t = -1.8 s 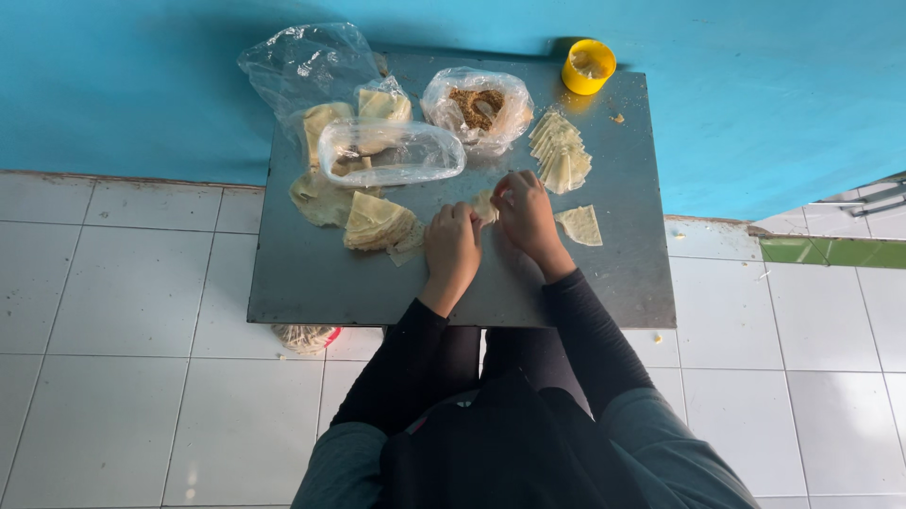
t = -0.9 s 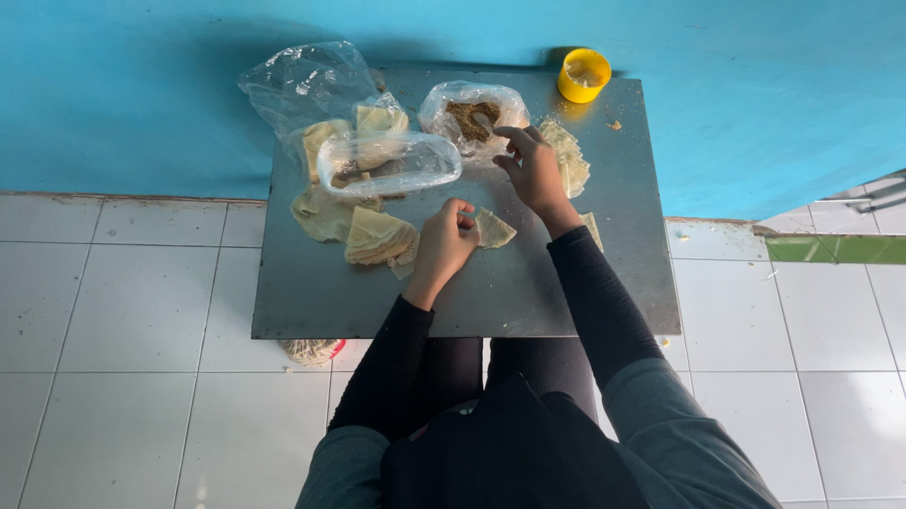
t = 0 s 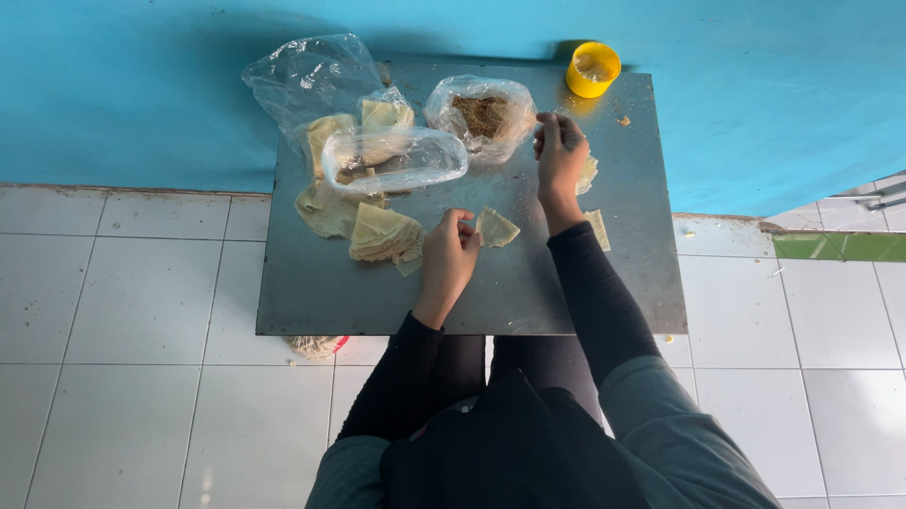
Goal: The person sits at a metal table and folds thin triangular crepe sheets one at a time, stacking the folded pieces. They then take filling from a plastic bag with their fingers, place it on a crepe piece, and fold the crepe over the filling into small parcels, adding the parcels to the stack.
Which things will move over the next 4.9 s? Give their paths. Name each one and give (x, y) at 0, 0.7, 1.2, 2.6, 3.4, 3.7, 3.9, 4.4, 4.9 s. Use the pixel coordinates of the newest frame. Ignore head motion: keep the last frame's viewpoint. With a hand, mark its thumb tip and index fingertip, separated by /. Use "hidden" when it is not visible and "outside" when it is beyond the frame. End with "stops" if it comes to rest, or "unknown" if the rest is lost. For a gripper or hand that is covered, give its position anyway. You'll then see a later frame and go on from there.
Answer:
small clear plastic spoon: (518, 123) (506, 227) (514, 233) (489, 120) stops
left hand: (479, 233)/(469, 216) (470, 231)/(464, 217) (460, 234)/(462, 215) (483, 233)/(478, 229) (482, 233)/(477, 228) (488, 246)/(481, 235) (481, 248)/(481, 238) (488, 238)/(481, 232) (483, 227)/(476, 225)
right hand: (550, 116)/(537, 118) (541, 222)/(528, 223) (551, 239)/(541, 237) (514, 233)/(516, 229) (502, 245)/(499, 225) (500, 246)/(489, 230) (495, 251)/(488, 232) (491, 235)/(487, 229) (493, 217)/(492, 214)

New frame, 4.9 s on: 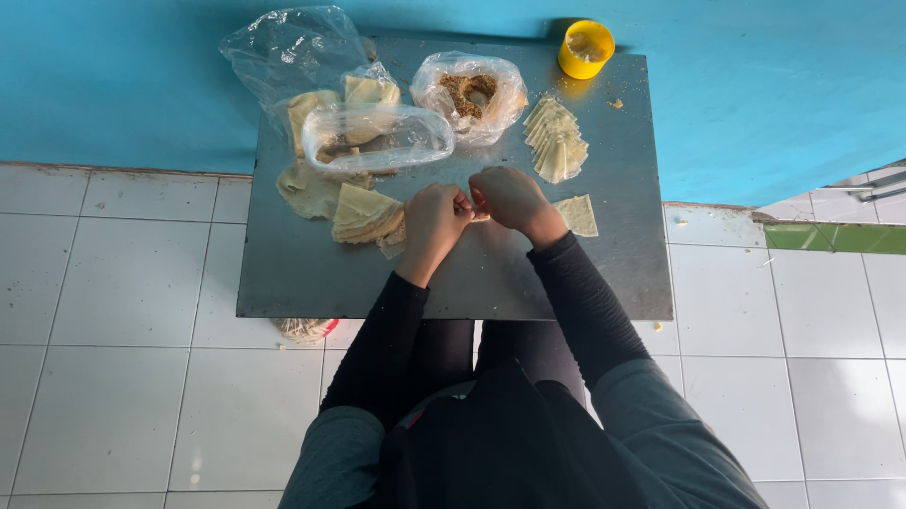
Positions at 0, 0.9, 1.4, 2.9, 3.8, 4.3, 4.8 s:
triangular crepe piece: (578, 215) (578, 215) (578, 215) (497, 182) (503, 195) (500, 199) (495, 200)
small clear plastic spoon: (480, 100) (480, 100) (480, 100) (480, 100) (492, 93) (498, 104) (511, 125)
left hand: (471, 211)/(465, 209) (475, 210)/(465, 204) (469, 200)/(460, 200) (373, 124)/(351, 108) (499, 200)/(482, 191) (484, 202)/(477, 198) (475, 205)/(471, 194)
right hand: (482, 201)/(481, 198) (481, 210)/(485, 199) (477, 196)/(481, 189) (477, 206)/(482, 199) (513, 94)/(508, 88) (524, 90)/(512, 93) (553, 129)/(536, 130)

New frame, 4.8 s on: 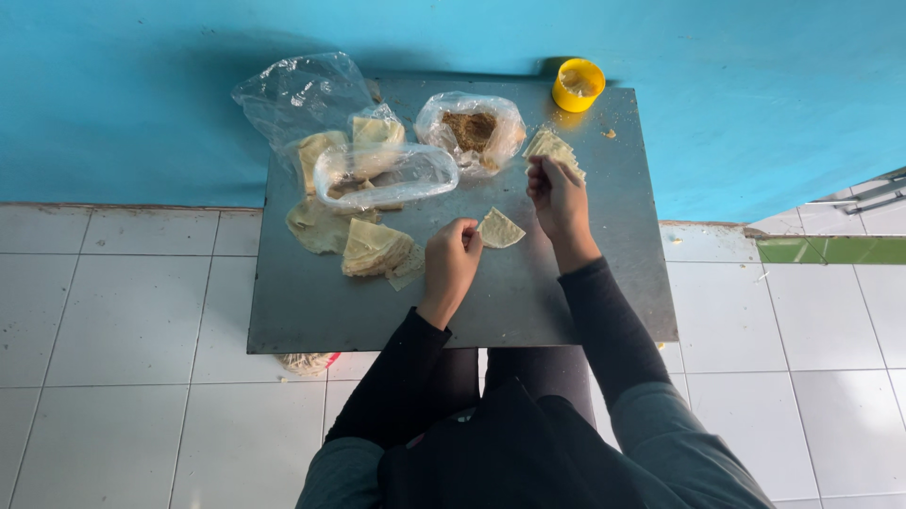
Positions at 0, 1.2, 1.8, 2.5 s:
small clear plastic spoon: (510, 156) (532, 214) (472, 141) (472, 141)
right hand: (549, 158)/(534, 159) (572, 222)/(560, 216) (523, 210)/(526, 199) (506, 242)/(502, 229)

